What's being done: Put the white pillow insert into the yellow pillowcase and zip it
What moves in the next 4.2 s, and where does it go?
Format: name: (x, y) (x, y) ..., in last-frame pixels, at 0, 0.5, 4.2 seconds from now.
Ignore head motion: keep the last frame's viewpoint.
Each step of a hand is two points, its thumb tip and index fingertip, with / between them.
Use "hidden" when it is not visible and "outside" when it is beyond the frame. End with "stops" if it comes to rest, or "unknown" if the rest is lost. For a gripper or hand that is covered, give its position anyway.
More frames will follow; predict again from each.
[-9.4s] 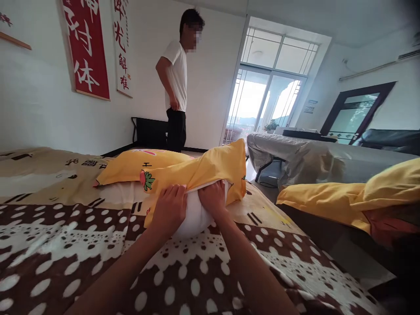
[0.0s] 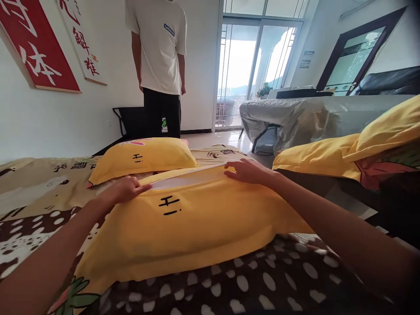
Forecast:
yellow zippered pillowcase: (190, 219) (190, 187) (199, 190)
left hand: (152, 186)/(132, 196) (127, 141)/(124, 144) unknown
right hand: (227, 171)/(226, 167) (238, 134)/(239, 135) (320, 149)/(312, 146)

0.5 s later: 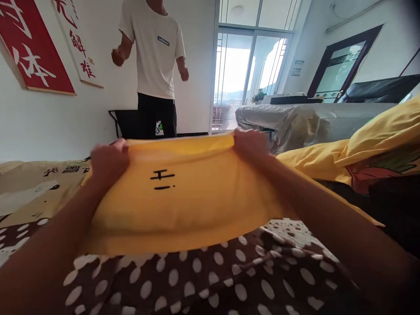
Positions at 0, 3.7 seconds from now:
yellow zippered pillowcase: (187, 192) (196, 195)
right hand: (235, 140)/(236, 141) (313, 156)/(305, 152)

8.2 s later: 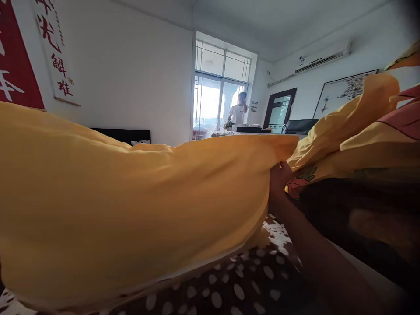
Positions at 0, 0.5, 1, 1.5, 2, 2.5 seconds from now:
white pillow insert: hidden hidden (148, 198) (163, 195) (158, 190) (160, 204)
yellow zippered pillowcase: (141, 210) (149, 213) (157, 217) (167, 222) (166, 223) (160, 252)

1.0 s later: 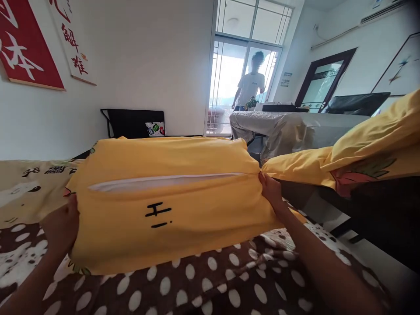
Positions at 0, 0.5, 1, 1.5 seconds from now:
white pillow insert: (161, 183) (177, 181) (171, 176) (174, 191)
yellow zippered pillowcase: (171, 203) (181, 209) (180, 212) (174, 242)
left hand: (83, 198)/(78, 218) (132, 195)/(134, 187) (138, 175)/(123, 191) (132, 198)/(115, 207)
right hand: (256, 176)/(255, 183) (227, 183)/(223, 176) (207, 172)/(219, 180) (215, 185)/(227, 191)

